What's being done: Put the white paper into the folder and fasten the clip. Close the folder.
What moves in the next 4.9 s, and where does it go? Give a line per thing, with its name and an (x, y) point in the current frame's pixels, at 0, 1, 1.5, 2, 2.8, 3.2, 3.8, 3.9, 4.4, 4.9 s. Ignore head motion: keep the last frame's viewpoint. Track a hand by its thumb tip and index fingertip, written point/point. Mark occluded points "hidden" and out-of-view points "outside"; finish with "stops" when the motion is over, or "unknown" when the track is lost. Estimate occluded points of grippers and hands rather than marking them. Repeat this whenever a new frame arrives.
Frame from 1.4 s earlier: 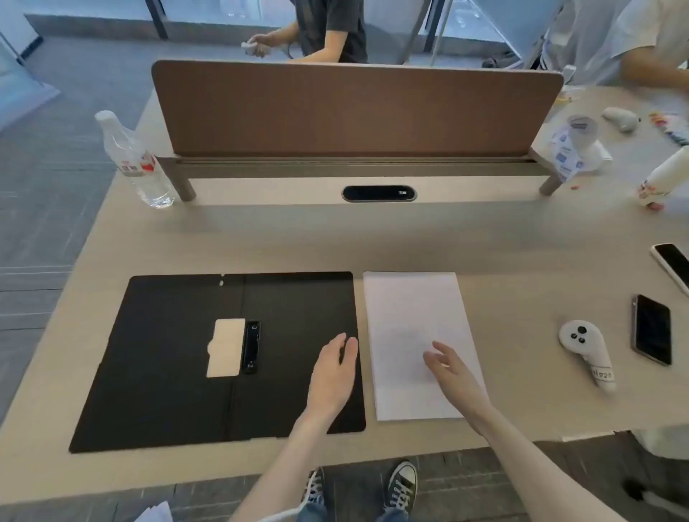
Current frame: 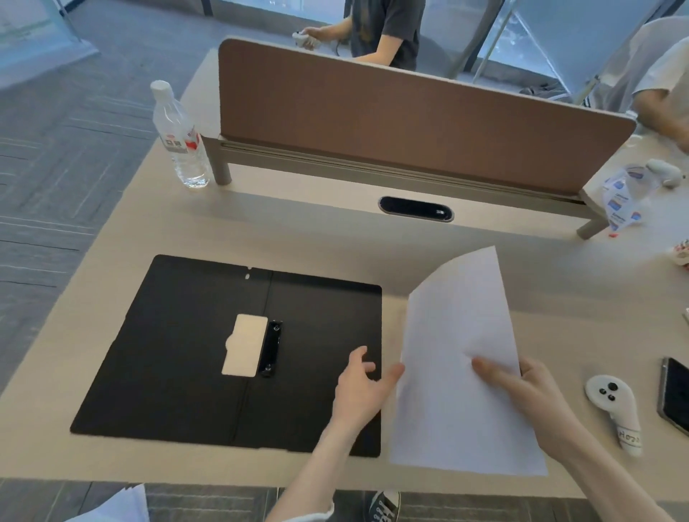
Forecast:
white paper stack: (461, 371) (336, 362) (360, 374) (337, 360) (331, 362) (329, 360) (329, 360) (329, 360) hidden hidden
black clip folder: (254, 351) (254, 351) (254, 351) (254, 351) (254, 351) (259, 353) (274, 348) (309, 354) (323, 361) (406, 338)
left hand: (403, 360)/(366, 344) (291, 350)/(295, 355) (280, 341)/(265, 332) (266, 341)/(263, 345) (277, 340)/(264, 349) (141, 380)/(84, 392) (277, 398)/(266, 368) (340, 406)/(326, 365) (294, 407)/(274, 357) (393, 367)/(374, 322)
right hand: (472, 362)/(470, 370) (360, 374)/(364, 360) (380, 385)/(387, 368) (356, 374)/(364, 353) (350, 378)/(377, 349) (335, 405)/(349, 364) (328, 372)/(324, 358) (348, 362)/(330, 361) (359, 398)/(381, 371) (426, 385)/(443, 359)

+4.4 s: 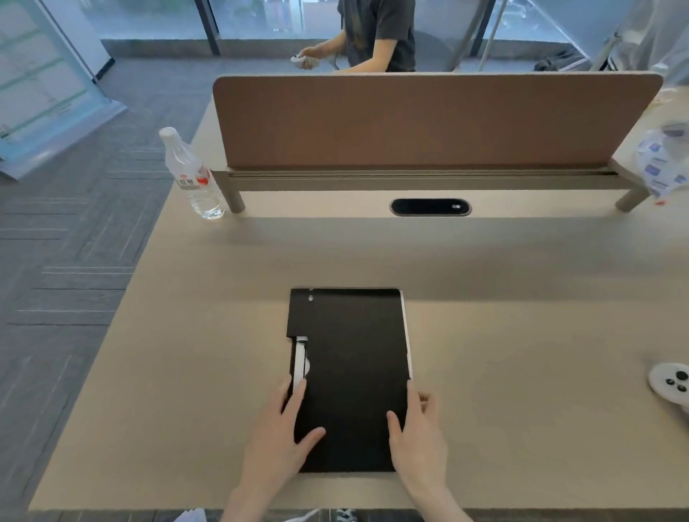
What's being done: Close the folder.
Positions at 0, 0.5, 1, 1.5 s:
black clip folder: (351, 375) (437, 341) (460, 292) (459, 293)
left hand: (324, 425)/(300, 375) (422, 375)/(397, 330) (455, 321)/(429, 281) (457, 324)/(427, 283)
right hand: (390, 411)/(411, 381) (460, 392)/(476, 361) (491, 332)/(504, 302) (494, 332)/(505, 303)

